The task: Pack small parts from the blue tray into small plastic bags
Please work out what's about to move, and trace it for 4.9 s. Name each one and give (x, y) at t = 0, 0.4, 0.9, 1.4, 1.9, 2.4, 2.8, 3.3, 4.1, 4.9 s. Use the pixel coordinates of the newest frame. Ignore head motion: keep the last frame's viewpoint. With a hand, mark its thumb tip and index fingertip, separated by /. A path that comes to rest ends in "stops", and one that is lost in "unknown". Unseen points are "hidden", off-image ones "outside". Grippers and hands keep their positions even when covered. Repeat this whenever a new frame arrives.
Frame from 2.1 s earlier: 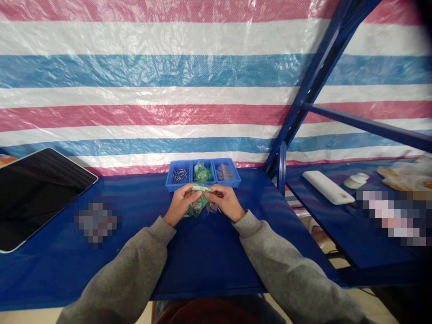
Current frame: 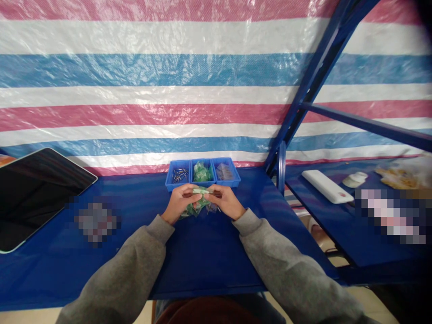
left hand: (202, 197)/(200, 192) (201, 196)/(199, 190) (202, 197)/(201, 191) (202, 196)/(201, 191) (200, 196)/(200, 188) (201, 197)/(199, 201) (201, 197)/(198, 201) (200, 195)/(199, 199) (201, 195)/(199, 201) (202, 196)/(202, 194)

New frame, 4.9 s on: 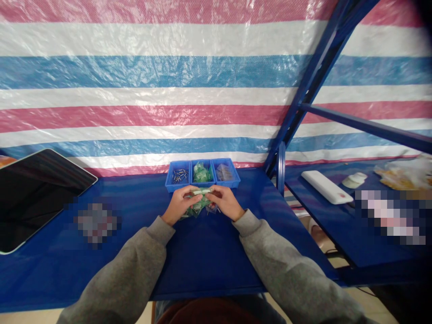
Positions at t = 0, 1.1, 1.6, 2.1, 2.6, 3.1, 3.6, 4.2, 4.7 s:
left hand: (202, 197)/(202, 194) (200, 195)/(195, 205) (203, 197)/(204, 196) (201, 195)/(203, 197) (202, 196)/(201, 198) (203, 199)/(202, 201) (203, 196)/(204, 202) (202, 196)/(203, 201) (202, 198)/(202, 199)

